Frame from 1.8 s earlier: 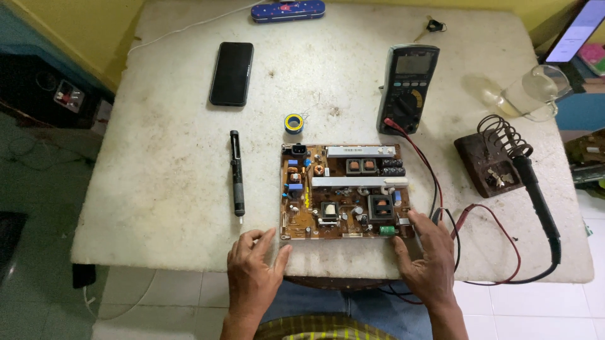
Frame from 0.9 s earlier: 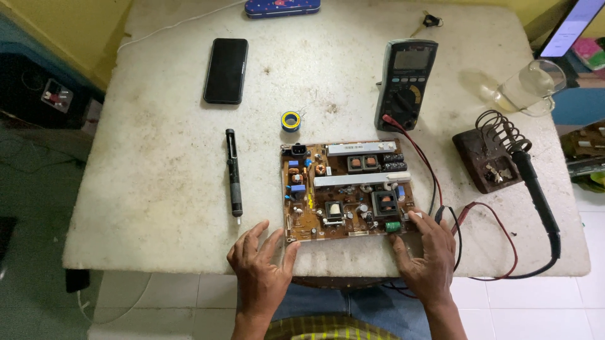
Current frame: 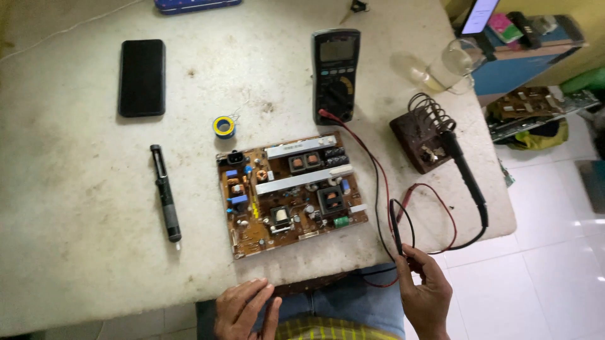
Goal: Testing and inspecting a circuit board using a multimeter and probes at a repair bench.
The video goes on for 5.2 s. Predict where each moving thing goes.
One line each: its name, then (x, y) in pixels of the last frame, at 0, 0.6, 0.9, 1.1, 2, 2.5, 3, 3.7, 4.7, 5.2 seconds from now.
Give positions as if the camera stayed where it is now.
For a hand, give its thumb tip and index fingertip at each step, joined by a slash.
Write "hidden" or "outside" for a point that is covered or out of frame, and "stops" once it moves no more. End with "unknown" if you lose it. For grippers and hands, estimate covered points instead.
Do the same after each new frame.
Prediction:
red multimeter probe: (404, 204) (404, 204) (397, 201) (407, 215) outside (184, 317) (197, 256) (189, 254) (209, 259) (210, 260)
black multimeter probe: (398, 240) (395, 226) (396, 211) (426, 231) (439, 311) (428, 313) (330, 250) (333, 245) (344, 247) (277, 251)
left hand: (279, 301)/(273, 285) (295, 315)/(293, 300) (295, 313)/(293, 300) (290, 318)/(289, 307) outside (186, 335)/(206, 297) (210, 253)/(203, 251) (202, 250)/(193, 243) (220, 254)/(217, 253) (223, 252)/(219, 253)
right hand: (400, 259)/(405, 247) (396, 224)/(405, 211) (392, 209)/(403, 209) (403, 222)/(403, 230) (439, 301)/(407, 273) (394, 278)/(383, 270) (313, 242)/(321, 233) (318, 239)/(326, 238) (321, 241)/(330, 238) (265, 249)/(268, 244)

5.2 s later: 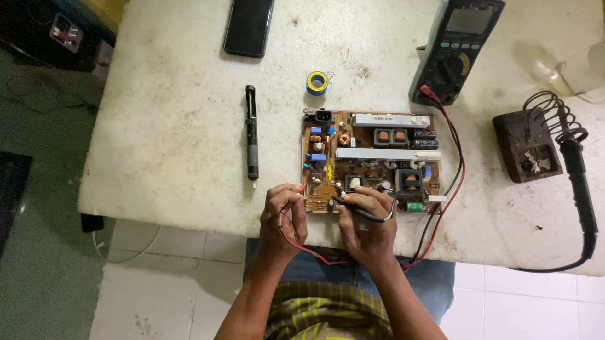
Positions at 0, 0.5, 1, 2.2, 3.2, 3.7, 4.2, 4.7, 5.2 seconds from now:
black multimeter probe: (359, 211) (356, 210) (356, 211) (353, 206) (348, 202) (349, 204) (348, 201) (372, 183) (369, 183)
right hand: (341, 207)/(346, 203) (341, 206)/(344, 202) (341, 205)/(343, 202) (338, 199)/(339, 192) (338, 200)/(337, 193) (338, 201)/(339, 193) (339, 198)/(340, 193) (356, 181)/(359, 173) (354, 181)/(357, 172)

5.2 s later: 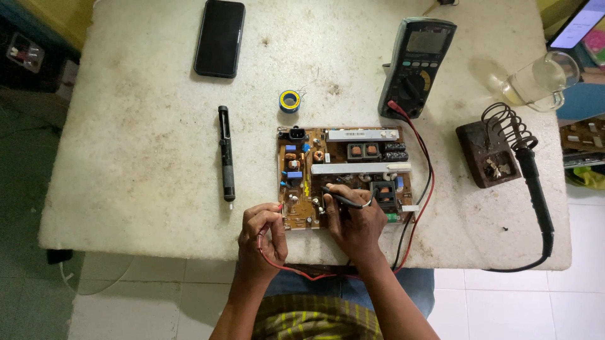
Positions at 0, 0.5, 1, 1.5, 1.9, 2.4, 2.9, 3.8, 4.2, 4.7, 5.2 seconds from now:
red multimeter probe: (270, 218) (270, 218) (270, 219) (271, 219) (271, 218) (272, 218) (271, 219) (271, 219) (271, 218) (271, 218) (337, 188)
black multimeter probe: (342, 198) (342, 198) (388, 213) (369, 213) (369, 213) (370, 213) (369, 213) (376, 204) stops
left hand: (276, 220)/(274, 215) (276, 220)/(275, 216) (276, 220)/(274, 216) (276, 220)/(274, 215) (276, 220)/(274, 216) (276, 220)/(274, 216) (276, 220)/(274, 216) (277, 220)/(274, 216) (276, 220)/(274, 216) (276, 220)/(274, 215) (347, 186)/(348, 183)
right hand: (328, 196)/(330, 188) (328, 196)/(330, 188) (372, 208)/(377, 202) (357, 208)/(361, 203) (355, 207)/(359, 203) (356, 207)/(359, 202) (356, 207)/(359, 202) (361, 198)/(367, 190) (359, 198)/(365, 189) stops

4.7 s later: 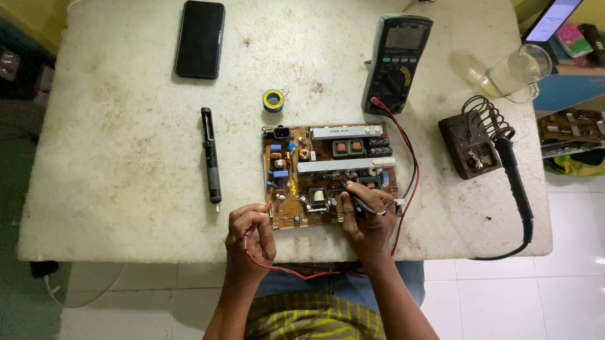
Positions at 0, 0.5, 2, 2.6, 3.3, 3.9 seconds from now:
red multimeter probe: (257, 218) (322, 185) (243, 195) (250, 220) (257, 217) (255, 217)
black multimeter probe: (358, 199) (359, 198) (359, 201) (360, 201) (361, 201) (375, 200)
left hand: (263, 220)/(261, 215) (332, 183)/(333, 179) (255, 195)/(253, 189) (258, 216)/(253, 214) (264, 212)/(259, 212) (262, 211)/(257, 211)
right hand: (345, 194)/(350, 186) (343, 191)/(348, 188) (343, 193)/(348, 188) (343, 193)/(347, 189) (344, 192)/(349, 189) (357, 192)/(364, 187)

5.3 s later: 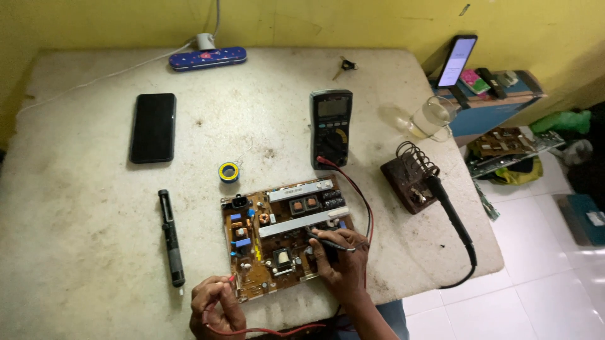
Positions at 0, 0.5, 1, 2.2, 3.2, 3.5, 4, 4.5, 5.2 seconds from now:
black multimeter probe: (330, 243) (330, 241) (329, 241) (392, 235) (376, 226) (373, 220) (376, 223) (375, 228) (377, 228)
left hand: (224, 287)/(218, 285) (222, 281)/(221, 286) (203, 299)/(214, 292) (227, 287)/(222, 286) stops
right hand: (313, 240)/(318, 233) (314, 240)/(320, 233) (315, 240)/(322, 233) (376, 233)/(380, 230) (365, 226)/(367, 223) (362, 221)/(364, 220) (363, 225)/(365, 222) (360, 230)/(363, 226) (363, 231)/(365, 227)

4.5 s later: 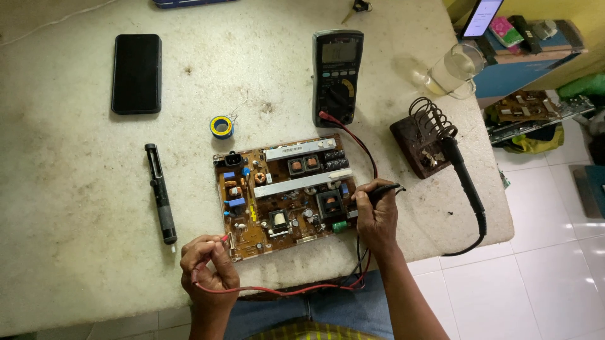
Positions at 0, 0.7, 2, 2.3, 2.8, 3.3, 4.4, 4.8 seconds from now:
black multimeter probe: (377, 193) (380, 193) (394, 230) stops
right hand: (361, 194)/(365, 190) (364, 195)/(367, 191) (373, 225)/(378, 225) stops

